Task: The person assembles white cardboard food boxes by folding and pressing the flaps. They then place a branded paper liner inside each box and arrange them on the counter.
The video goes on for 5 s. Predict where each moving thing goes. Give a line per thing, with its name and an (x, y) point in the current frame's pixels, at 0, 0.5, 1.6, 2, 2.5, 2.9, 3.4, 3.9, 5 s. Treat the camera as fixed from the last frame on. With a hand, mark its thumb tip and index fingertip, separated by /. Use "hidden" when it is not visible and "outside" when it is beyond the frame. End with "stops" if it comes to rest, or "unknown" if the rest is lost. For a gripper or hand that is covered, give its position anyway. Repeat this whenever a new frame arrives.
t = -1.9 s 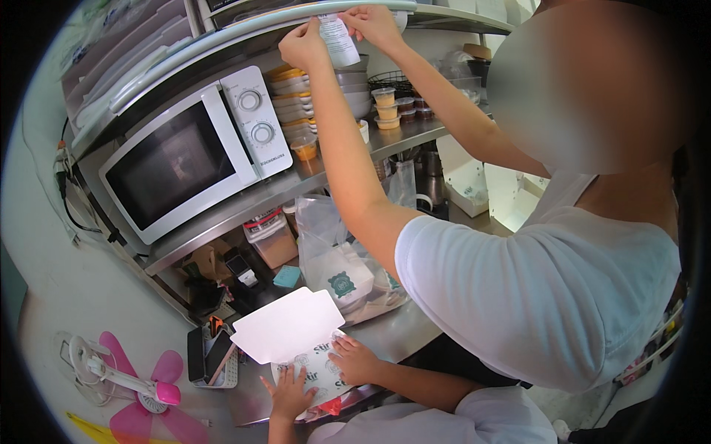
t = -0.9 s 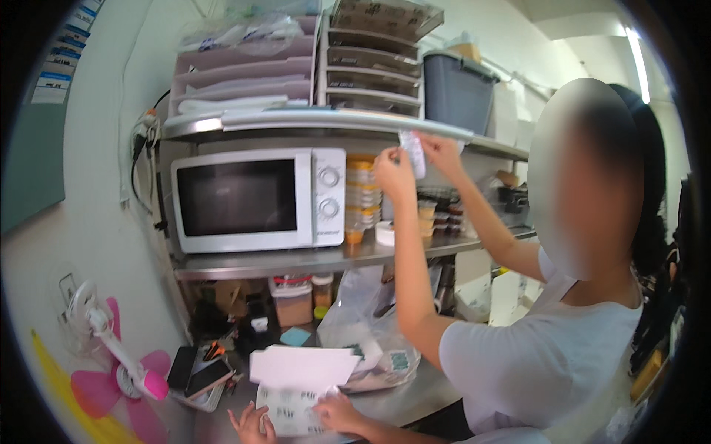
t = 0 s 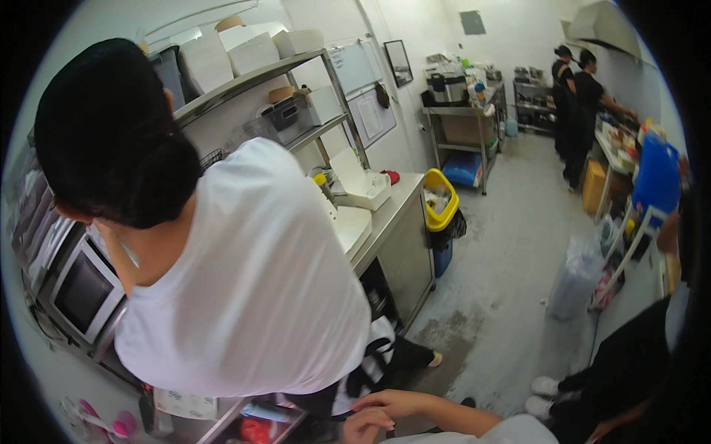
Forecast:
large white cardboard food box: (347, 228) (347, 228) (347, 228) (343, 229) (414, 313) (485, 418) outside outside (177, 442)
left hand: (378, 420)/(385, 416) (438, 305)/(442, 300) (346, 284)/(337, 298) (363, 276)/(351, 289) (462, 341)/(449, 363) (533, 413)/(522, 437) outside outside outside
right hand: (365, 415)/(351, 408) (487, 280)/(480, 277) (386, 221)/(371, 220) (403, 230)/(399, 235) (438, 281)/(442, 288) (443, 392)/(422, 415) outside (262, 431)/(244, 422) (206, 388)/(204, 408)

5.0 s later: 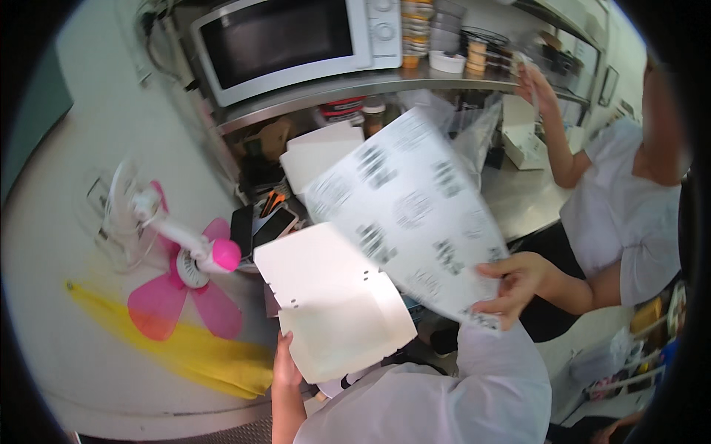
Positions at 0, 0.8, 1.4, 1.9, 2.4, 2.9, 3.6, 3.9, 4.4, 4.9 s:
large white cardboard food box: (331, 300) (342, 232) stops
Stir-branded paper liner: (409, 216) (390, 268) (378, 271) (385, 272) (380, 267) (392, 268) (404, 327) (357, 298) (346, 303) (317, 314)
left hand: (289, 333)/(296, 319) (333, 272)/(335, 265) (341, 278)/(336, 275) (369, 284)/(363, 264) (360, 276)/(355, 267) (356, 293)/(337, 265) (368, 324)/(352, 294) (341, 311)/(329, 296) (340, 345)/(330, 309) (299, 344)/(280, 322)
right hand: (441, 242)/(424, 266) (450, 253)/(426, 251) (436, 242)/(409, 231) (420, 266)/(412, 258) (421, 277)/(418, 257) (424, 274)/(422, 256) (388, 333)/(382, 320) (389, 344)/(380, 330) (356, 303)/(344, 274) (354, 280)/(348, 269)

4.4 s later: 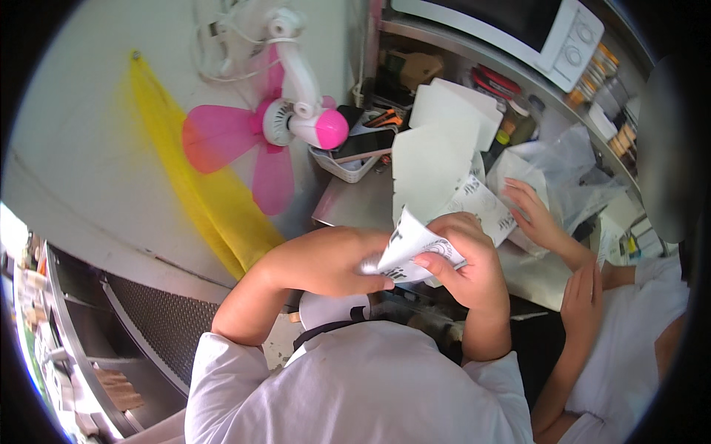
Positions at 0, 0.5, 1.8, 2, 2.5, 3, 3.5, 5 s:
Stir-branded paper liner: (413, 251) (379, 243) (415, 296) (416, 301) (423, 285) (425, 288) (416, 303) (398, 246)
left hand: (381, 287)/(393, 246) (342, 260)/(340, 226) (385, 307)/(391, 289) (384, 303)/(387, 294) (387, 290)/(386, 285) (389, 296)/(391, 288) (381, 317)/(395, 277) (375, 251)/(370, 222)
right hand: (427, 258)/(435, 223) (441, 235)/(439, 221) (428, 293)/(442, 278) (445, 286)/(452, 268) (479, 268)/(478, 253) (456, 289)/(456, 257) (455, 291)/(456, 277) (425, 266)/(423, 230)

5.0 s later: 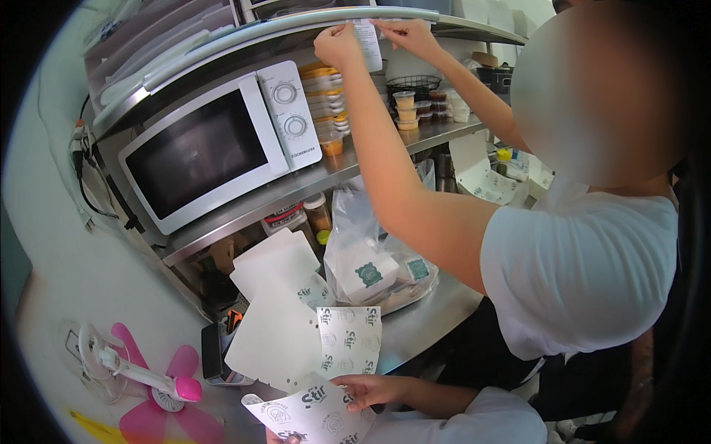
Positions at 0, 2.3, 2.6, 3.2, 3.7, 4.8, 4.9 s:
Stir-branded paper liner: (313, 413) hidden hidden (337, 352) (331, 354) (319, 363) (327, 366)
left hand: (295, 434)/(282, 412) (327, 375)/(310, 362) (327, 370)/(305, 354) (323, 394)/(305, 390) (323, 399)/(317, 398) (286, 404)/(286, 384) (277, 404)/(285, 382)

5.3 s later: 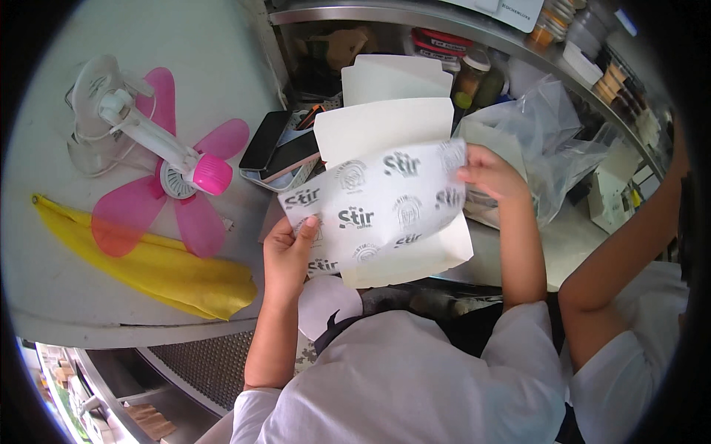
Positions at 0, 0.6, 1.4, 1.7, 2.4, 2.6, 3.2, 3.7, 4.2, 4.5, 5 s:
large white cardboard food box: (391, 183) (391, 183) (385, 184) (384, 180) (384, 180) (384, 180) (384, 180) (386, 179) (372, 169) (372, 167) (384, 155)
Stir-branded paper liner: (375, 209) (395, 233) (389, 230) (395, 224) (391, 226) (390, 226) (389, 224) (387, 225) (386, 215) (384, 216) (389, 206)
left hand: (314, 217)/(319, 212) (348, 233)/(332, 234) (344, 236)/(329, 221) (370, 233)/(364, 201) (376, 253)/(373, 220) (372, 250)/(377, 218) (352, 258)/(380, 210) (358, 260)/(374, 206) (360, 248)/(362, 206) (361, 246)/(351, 202) (367, 245)/(353, 202)
right hand: (446, 166)/(430, 145) (448, 215)/(454, 189) (440, 218)/(437, 198) (438, 222)/(430, 195) (431, 228)/(408, 209) (424, 232)/(398, 215) (416, 241)/(397, 208) (433, 246)/(403, 209) (418, 213)/(403, 195) (404, 197)/(399, 183) (408, 192)/(406, 182)

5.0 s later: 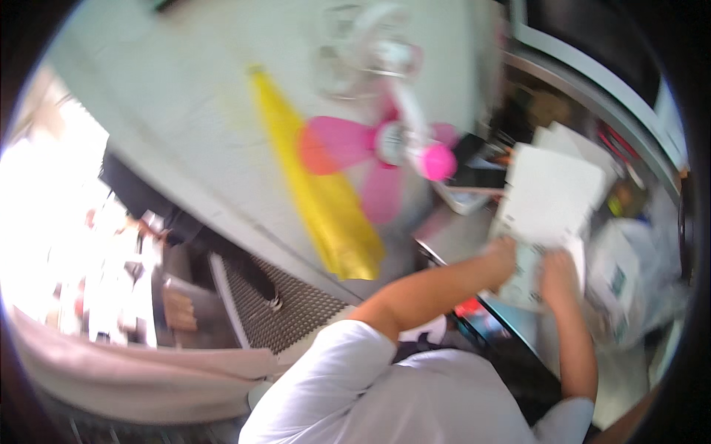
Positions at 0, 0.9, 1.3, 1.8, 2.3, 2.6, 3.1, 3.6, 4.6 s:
large white cardboard food box: (544, 228) (534, 230) (542, 231) (534, 230) (514, 223) (512, 224) (527, 229) (540, 241) (540, 241)
Stir-branded paper liner: (527, 273) (523, 275) (530, 265) (530, 265) (498, 264) (503, 266) (506, 271) (510, 277) (510, 277)
left hand: (491, 296)/(499, 253) (501, 299)/(512, 266) (491, 262)/(493, 230) (447, 232)/(464, 234) (448, 248)/(462, 240) (445, 248)/(461, 241) (466, 271)/(476, 232) (506, 262)/(517, 240) (646, 210)/(647, 205)
right hand: (546, 270)/(548, 260) (529, 286)/(534, 269) (562, 311)/(576, 290) (565, 289)/(567, 278) (461, 288)/(457, 277) (475, 285)/(474, 270) (513, 290)/(521, 265) (608, 360)/(623, 365) (612, 303)/(628, 318)

